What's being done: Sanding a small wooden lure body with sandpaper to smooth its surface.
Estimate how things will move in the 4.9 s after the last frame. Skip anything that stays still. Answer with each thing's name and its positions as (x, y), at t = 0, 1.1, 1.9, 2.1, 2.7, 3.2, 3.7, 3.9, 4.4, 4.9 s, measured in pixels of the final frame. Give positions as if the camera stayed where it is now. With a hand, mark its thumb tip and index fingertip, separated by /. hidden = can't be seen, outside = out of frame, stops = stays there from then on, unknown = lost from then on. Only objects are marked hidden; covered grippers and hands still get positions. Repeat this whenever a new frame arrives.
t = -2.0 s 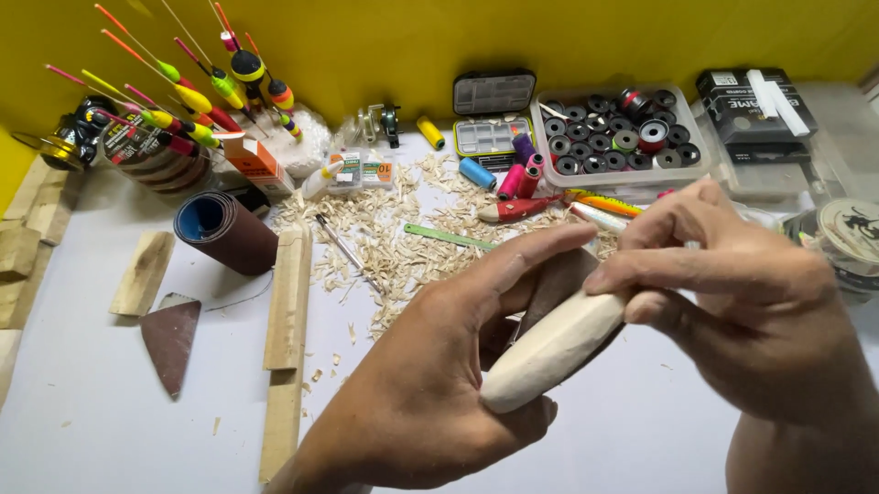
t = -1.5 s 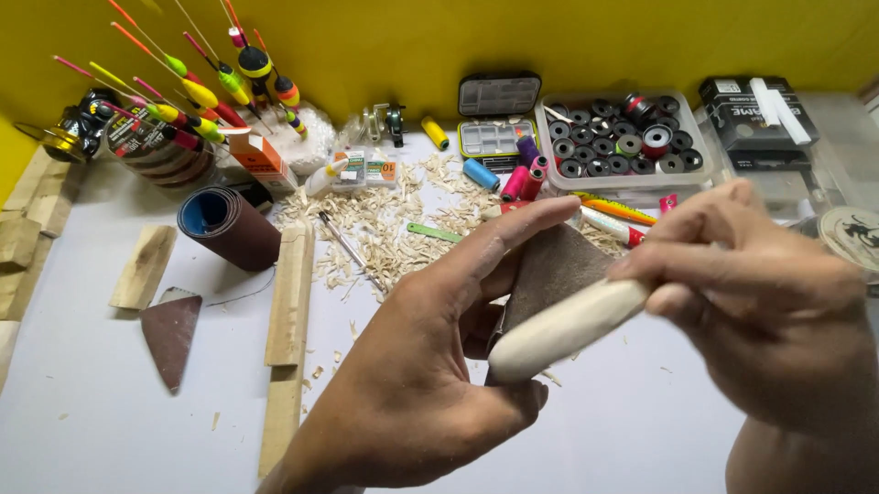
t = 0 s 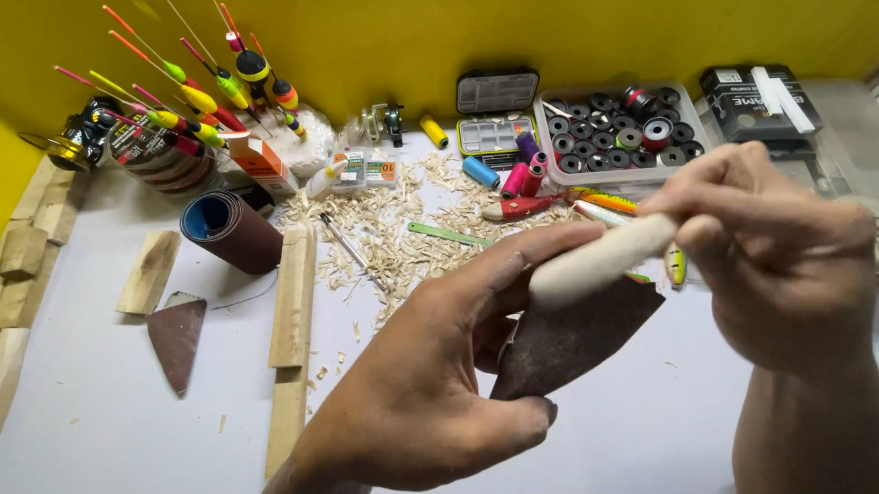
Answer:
pale wooden lure body: (604, 261) (602, 265) (589, 261) (593, 257) (571, 260) (564, 250) (582, 244) (573, 245) (596, 244) (581, 246)
folded dark brown sandpaper piece: (570, 333) (569, 334) (533, 302) (537, 301) (540, 302) (536, 308) (540, 297) (532, 291) (527, 280) (514, 274)
left hand: (531, 411)/(603, 238) (531, 411)/(607, 241) (557, 364)/(561, 196) (576, 332)/(581, 222) (559, 283)/(573, 256) (537, 282)/(551, 234) (601, 406)/(586, 232) (584, 359)/(571, 224) (555, 341)/(553, 207) (543, 328)/(545, 194)
right hand: (692, 238)/(644, 217) (693, 246)/(650, 221) (689, 231)/(638, 218) (702, 218)/(644, 231) (648, 318)/(610, 231) (638, 281)/(662, 249) (647, 283)/(639, 216) (621, 286)/(622, 221) (613, 274)/(638, 232) (592, 283)/(598, 226)

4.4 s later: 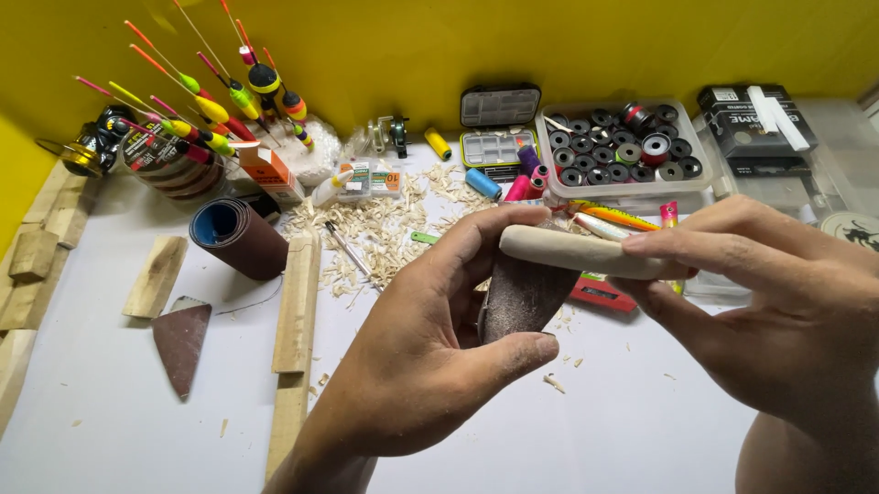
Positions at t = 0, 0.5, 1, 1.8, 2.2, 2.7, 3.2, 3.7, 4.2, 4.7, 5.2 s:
pale wooden lure body: (593, 255) (579, 257) (565, 300) (558, 285) (568, 279) (571, 276) (584, 271) (576, 283) (581, 297) (562, 318) (560, 331)
folded dark brown sandpaper piece: (526, 288) (514, 282) (524, 269) (515, 287) (517, 290) (513, 282) (520, 294) (517, 293) (524, 301) (522, 287) (525, 287)
left hand: (553, 347)/(552, 219) (541, 334)/(545, 206) (538, 348)/(541, 207) (544, 351)/(536, 204) (542, 352)/(546, 209) (539, 345)/(538, 198) (527, 352)/(549, 212) (522, 355)/(551, 214) (520, 358)/(552, 223) (512, 347)/(543, 217) (509, 344)/(546, 213)
right hand: (610, 284)/(633, 244) (589, 293)/(595, 238) (597, 334)/(576, 274) (589, 315)/(574, 267) (592, 332)/(573, 281) (595, 329)/(576, 269) (624, 309)/(582, 248) (572, 297)/(562, 282) (589, 321)/(574, 328) (582, 356)/(580, 365) (581, 359)/(579, 382)

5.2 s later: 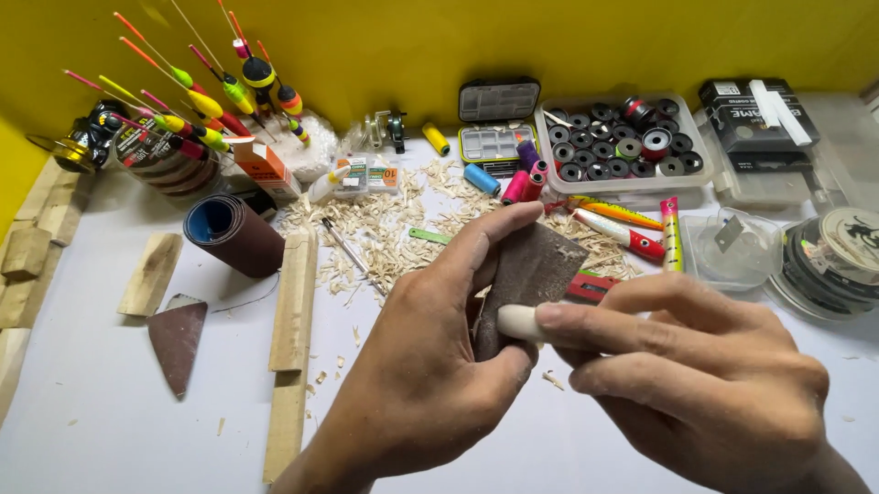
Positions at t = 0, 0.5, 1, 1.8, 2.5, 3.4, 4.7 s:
pale wooden lure body: (560, 329) (586, 279) (580, 262) (581, 264) (548, 312) (579, 255) (546, 312)
right hand: (581, 358)/(579, 381) (584, 300)/(595, 334) (582, 282)/(589, 313) (578, 277)/(594, 319) (554, 340)/(568, 374) (592, 264)/(591, 315) (556, 331)/(599, 369)

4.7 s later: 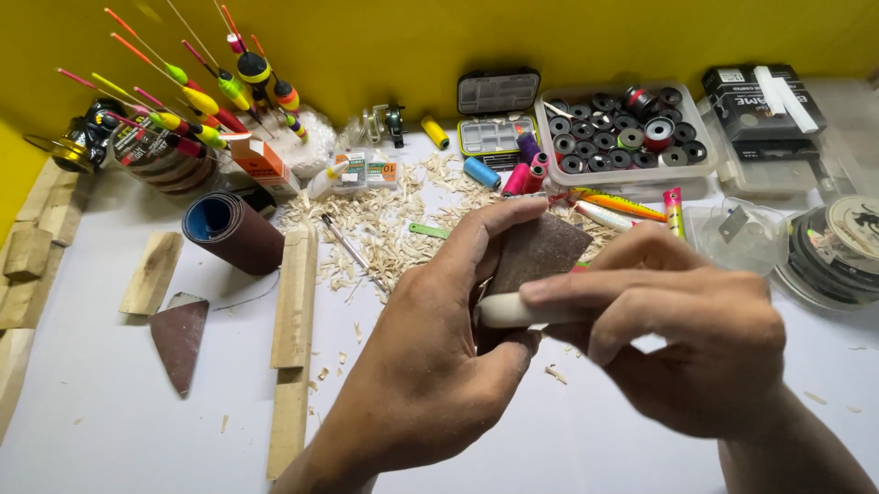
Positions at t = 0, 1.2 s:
left hand: (510, 336)/(548, 206) (505, 349)/(561, 223)
right hand: (553, 326)/(597, 365) (577, 331)/(621, 367)

